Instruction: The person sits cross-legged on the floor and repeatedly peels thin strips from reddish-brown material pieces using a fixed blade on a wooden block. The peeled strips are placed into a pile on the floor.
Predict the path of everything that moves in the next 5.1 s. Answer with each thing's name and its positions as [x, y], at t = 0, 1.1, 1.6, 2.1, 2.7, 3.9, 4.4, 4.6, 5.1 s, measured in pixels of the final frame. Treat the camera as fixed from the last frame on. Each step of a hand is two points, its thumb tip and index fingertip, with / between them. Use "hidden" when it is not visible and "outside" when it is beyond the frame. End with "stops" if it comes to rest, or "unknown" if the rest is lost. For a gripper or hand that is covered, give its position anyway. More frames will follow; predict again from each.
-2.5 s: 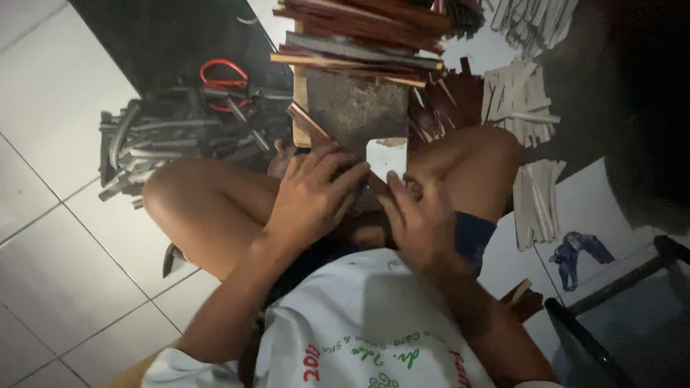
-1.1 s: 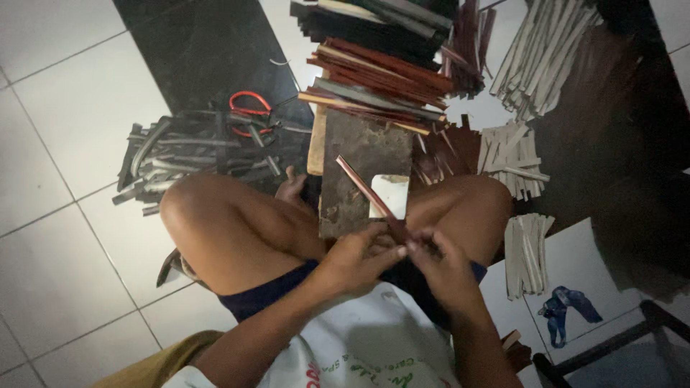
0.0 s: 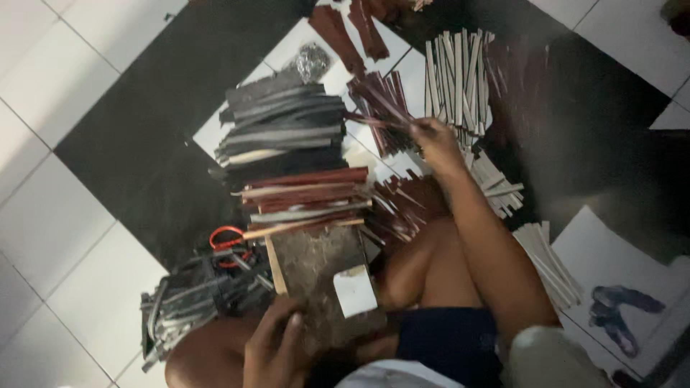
reddish-brown strip: [304, 227] [304, 227] [304, 227] [304, 227] [289, 222] [329, 274] [337, 275] stops
gray padding strip: [307, 213] [307, 213] [307, 213] [289, 225] [329, 292] hidden hidden hidden hidden
left hand: [298, 318]/[300, 304] [306, 305]/[305, 296] [298, 301]/[296, 288] [273, 275]/[257, 258] [306, 290]/[291, 269] [297, 280]/[287, 271] [303, 273]/[285, 260] [302, 277]/[286, 260] [302, 294]/[307, 279]
right hand: [403, 120]/[404, 115] [362, 140]/[370, 114] [333, 226]/[333, 211] [329, 228]/[326, 223] [282, 230]/[276, 219] [335, 277]/[337, 272] [346, 283]/[359, 270] stops

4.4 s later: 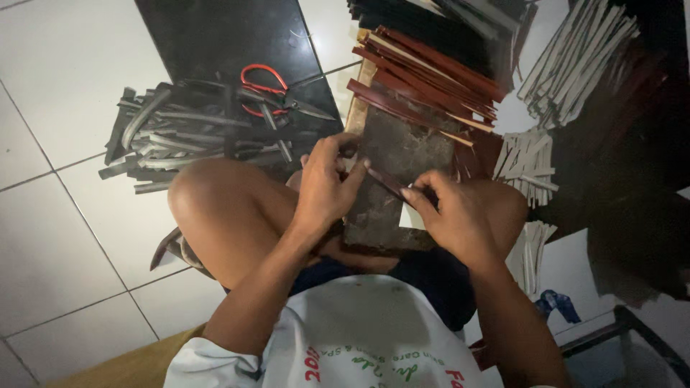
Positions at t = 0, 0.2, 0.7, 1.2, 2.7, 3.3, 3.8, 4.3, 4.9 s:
reddish-brown strip: [388, 182] [388, 184] [388, 185] [390, 186] [385, 186] [373, 173] [370, 172] stops
left hand: [366, 163]/[353, 139] [362, 166]/[357, 141] [356, 183]/[375, 171] [365, 203]/[382, 175] [370, 202]/[388, 175] [364, 199]/[383, 167] [370, 200]/[388, 172] [386, 211]/[405, 185] [395, 216]/[416, 189]
right hand: [404, 194]/[418, 188] [407, 195]/[421, 193] [404, 193]/[418, 192] [400, 187]/[414, 180] [399, 193]/[418, 192] [417, 196]/[423, 190] [418, 196]/[426, 192] [424, 202]/[430, 193] [441, 206]/[442, 195]

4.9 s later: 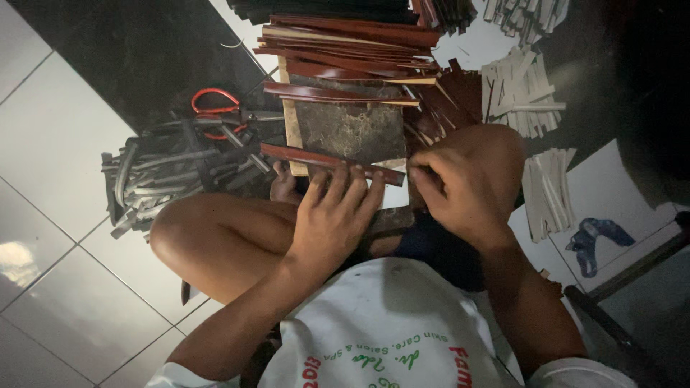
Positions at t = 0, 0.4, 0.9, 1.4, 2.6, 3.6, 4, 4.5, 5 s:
reddish-brown strip: [332, 163] [331, 163] [350, 159] [395, 181] hidden hidden hidden hidden hidden
reddish-brown strip: [334, 95] [334, 95] [334, 95] [334, 95] [334, 95] [334, 95] [327, 93] [317, 98] [340, 155]
gray padding strip: hidden hidden hidden hidden hidden [345, 140] [353, 161] [360, 163] hidden
left hand: [364, 202]/[375, 170] [362, 202]/[374, 168] [370, 221]/[372, 200] [402, 191]/[401, 189] [309, 189]/[314, 174] [300, 167]/[282, 146] [319, 156]/[310, 142] [321, 162]/[305, 142] [313, 160]/[310, 148]
right hand: [412, 177]/[411, 164] [399, 195]/[395, 180] [396, 187]/[410, 175] [429, 241]/[421, 238] [464, 22]/[477, 13] [398, 167]/[396, 138] [344, 121]/[345, 95] [322, 102]/[321, 91] [350, 159]/[354, 156]

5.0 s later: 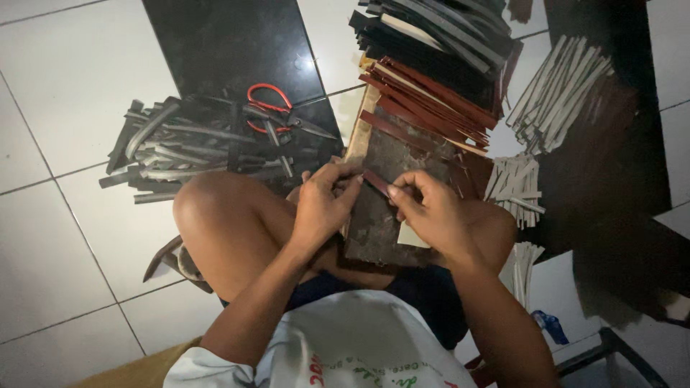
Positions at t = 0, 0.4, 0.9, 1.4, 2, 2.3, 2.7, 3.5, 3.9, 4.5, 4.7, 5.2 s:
reddish-brown strip: [379, 184] [378, 185] [385, 189] [387, 190] [391, 192] [382, 182] [388, 190] [393, 193] [392, 194] [389, 194] stops
left hand: [358, 180]/[358, 169] [361, 179]/[357, 168] [365, 174]/[356, 170] [361, 176]/[365, 165] [365, 212]/[380, 182] [356, 204]/[373, 174] [359, 208]/[377, 177] [373, 214]/[396, 189] [379, 221]/[401, 195] [392, 227]/[411, 203] [396, 231]/[415, 206] [400, 237]/[424, 212]
right hand: [390, 191]/[392, 190] [391, 190]/[391, 188] [399, 191]/[404, 190] [403, 195]/[412, 197] [401, 197]/[412, 198] [390, 186]/[402, 181] [408, 204]/[414, 200] [412, 206]/[421, 205] [427, 217]/[434, 212] [428, 218]/[432, 214] [427, 219]/[432, 214] [428, 223]/[430, 219]

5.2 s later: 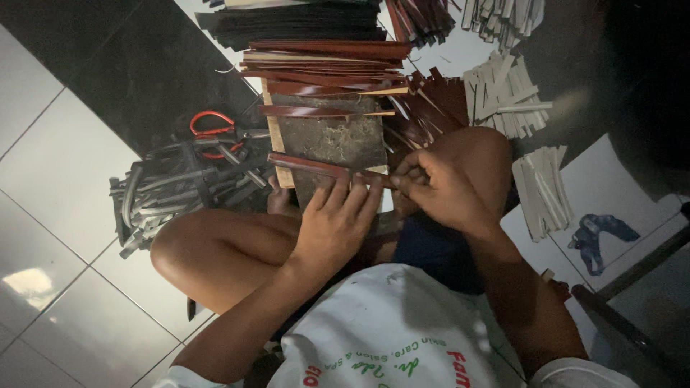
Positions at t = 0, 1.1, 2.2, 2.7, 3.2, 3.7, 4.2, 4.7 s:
reddish-brown strip: [339, 171] [343, 167] [400, 208] outside hidden hidden hidden hidden
left hand: [363, 211]/[375, 177] [368, 222]/[369, 193] [362, 152]/[369, 151] [338, 190]/[344, 175] [311, 184]/[312, 174] [311, 192]/[313, 182] [303, 182]/[299, 166] [297, 164]/[289, 153]
right hand: [395, 182]/[398, 176] [396, 187]/[396, 184] [436, 256]/[430, 253] [458, 5]/[456, 5] [350, 104]/[356, 79] outside [348, 49]/[353, 41] [334, 131]/[331, 106]

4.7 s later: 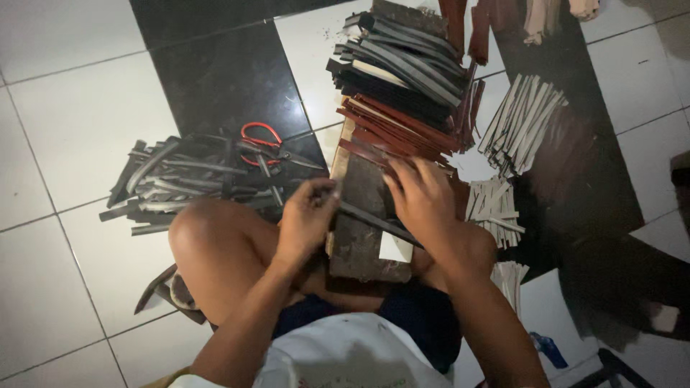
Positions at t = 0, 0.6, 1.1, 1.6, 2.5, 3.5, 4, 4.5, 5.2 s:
reddish-brown strip: [379, 161] [379, 181] [362, 211] [361, 212] [371, 220] [374, 222] [373, 220] [369, 211] [373, 214]
left hand: [338, 194]/[333, 183] [338, 206]/[333, 193] [342, 207]/[337, 197] [349, 205]/[338, 195] [341, 216]/[355, 205] [347, 237]/[360, 211] [352, 231]/[365, 206] [344, 222]/[359, 197] [347, 228]/[364, 203]
right hand: [388, 179]/[395, 161] [386, 182]/[386, 169] [371, 211]/[374, 212] [370, 213]/[373, 212] [387, 228]/[397, 230] [385, 225]/[393, 227] [383, 222]/[396, 224] [381, 215]/[390, 212] [392, 223]/[402, 224]

